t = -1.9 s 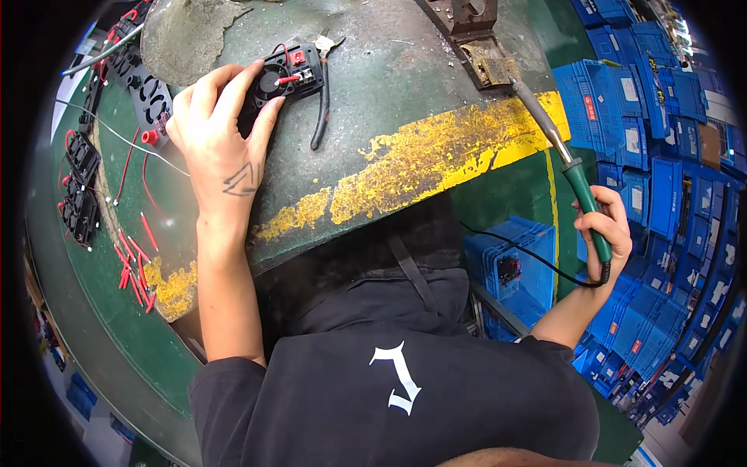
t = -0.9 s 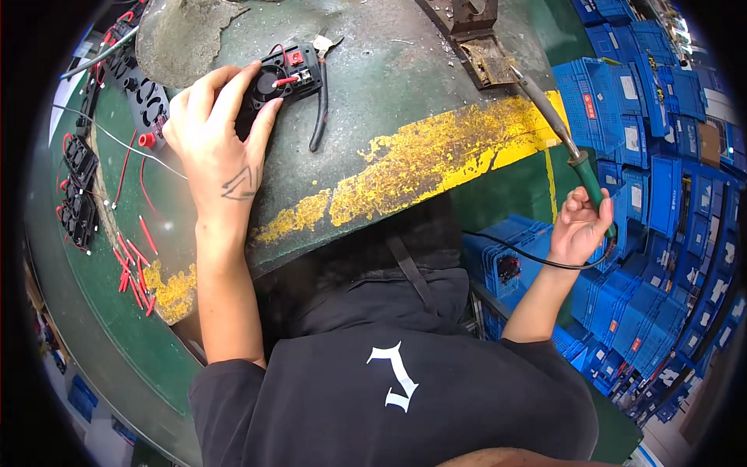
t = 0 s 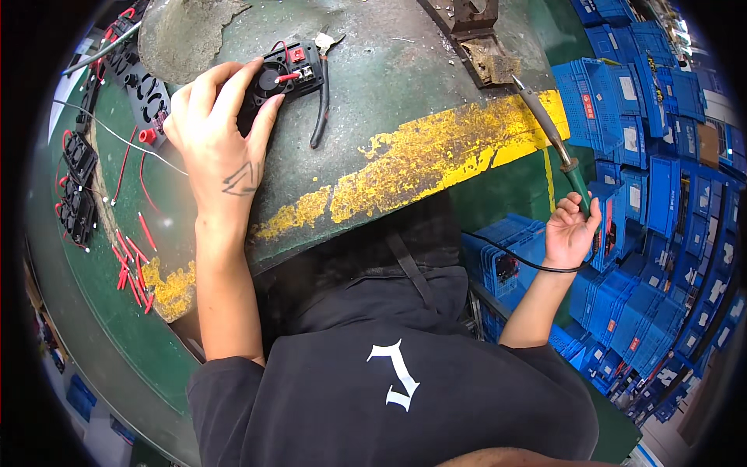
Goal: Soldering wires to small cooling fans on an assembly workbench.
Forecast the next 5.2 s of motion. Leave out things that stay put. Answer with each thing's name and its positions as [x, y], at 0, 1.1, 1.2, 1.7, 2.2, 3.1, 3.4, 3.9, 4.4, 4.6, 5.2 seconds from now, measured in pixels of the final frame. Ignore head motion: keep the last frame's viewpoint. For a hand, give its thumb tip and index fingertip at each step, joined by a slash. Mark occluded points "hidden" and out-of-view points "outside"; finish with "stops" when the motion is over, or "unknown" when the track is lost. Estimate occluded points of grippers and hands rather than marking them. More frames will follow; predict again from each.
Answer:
soldering iron with green handle: [563, 155] [594, 136] [580, 137] [499, 101] [480, 99] [470, 103] [470, 103] [468, 102] [466, 103] [468, 103] [468, 98]
small brown cleaning sponge: [503, 68] [511, 97] stops
left hand: [274, 97]/[259, 60] [282, 98]/[264, 62] [279, 93]/[267, 63] [285, 96]/[283, 80] [297, 70]/[284, 72] [295, 73]/[284, 73] [294, 66]/[282, 68] [295, 68]/[282, 69] [295, 72]/[283, 70] [297, 69]/[286, 68] [297, 74]/[279, 60]
right hand: [597, 201]/[583, 194] [622, 199]/[604, 160] [620, 197]/[600, 157] [578, 169]/[541, 122] [566, 164]/[522, 117] [562, 164]/[513, 121] [561, 164]/[510, 119] [559, 162]/[508, 118] [558, 163]/[508, 121] [559, 164]/[510, 121] [561, 161]/[514, 116]

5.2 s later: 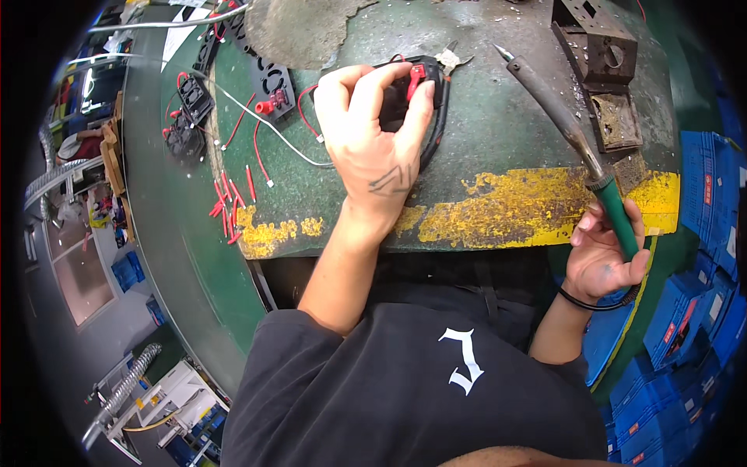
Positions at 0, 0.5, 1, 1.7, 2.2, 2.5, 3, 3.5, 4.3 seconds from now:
soldering iron with green handle: [588, 158] [610, 161] [581, 152] [574, 157] stops
silver solder wire: [231, 96] [255, 123] [249, 83] [273, 82] [268, 84] [267, 83] [267, 84] [268, 84] hidden
left hand: [419, 91]/[401, 74] [317, 172]/[315, 161] [355, 85]/[370, 64] [371, 87]/[384, 73] [371, 94]/[386, 73] [367, 98]/[383, 72] stops
right hand: [652, 262]/[626, 195] [665, 258]/[648, 208] [658, 217]/[634, 177] [658, 221]/[625, 180] [657, 220]/[622, 177] [657, 216]/[622, 175] [656, 218]/[621, 179] stops

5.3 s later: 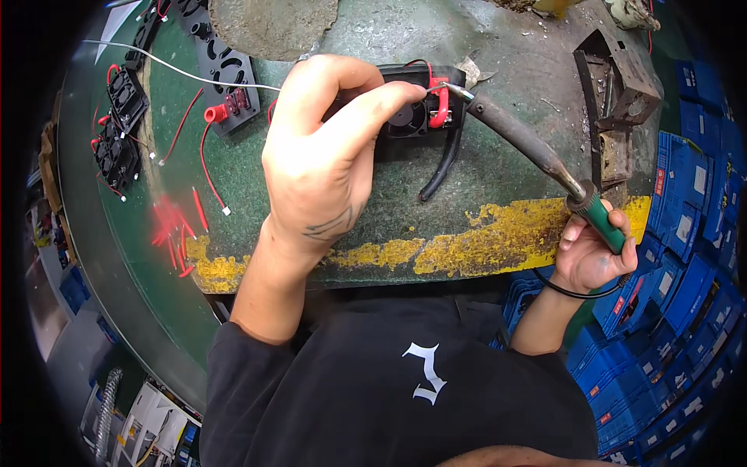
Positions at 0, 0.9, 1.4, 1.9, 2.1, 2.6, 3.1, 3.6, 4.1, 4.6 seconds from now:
left hand: [384, 103]/[410, 87] [371, 119]/[403, 87] [372, 118]/[405, 86] [378, 110]/[408, 85] [370, 116]/[402, 84] [369, 115]/[405, 81] [380, 110]/[410, 85] [378, 121]/[409, 84] [380, 107]/[411, 85] [390, 119]/[411, 88]

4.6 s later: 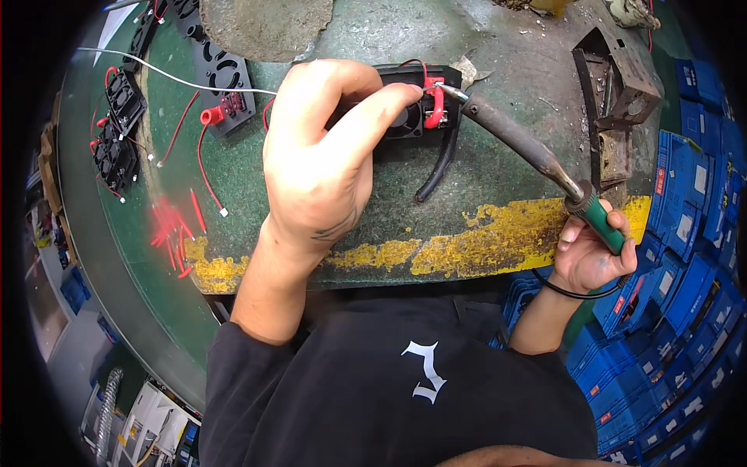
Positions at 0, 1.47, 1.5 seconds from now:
soldering iron with green handle: [565, 180] [571, 145] [574, 146]
black dual-fan assembly with red wiring: [391, 116] [365, 100] [369, 98]
silver solder wire: [223, 90] [131, 99] [131, 99]
left hand: [385, 119]/[406, 88] [362, 144]/[343, 69] [361, 142]/[340, 69]
right hand: [637, 249]/[612, 217] [635, 221]/[616, 183] [635, 219]/[615, 180]

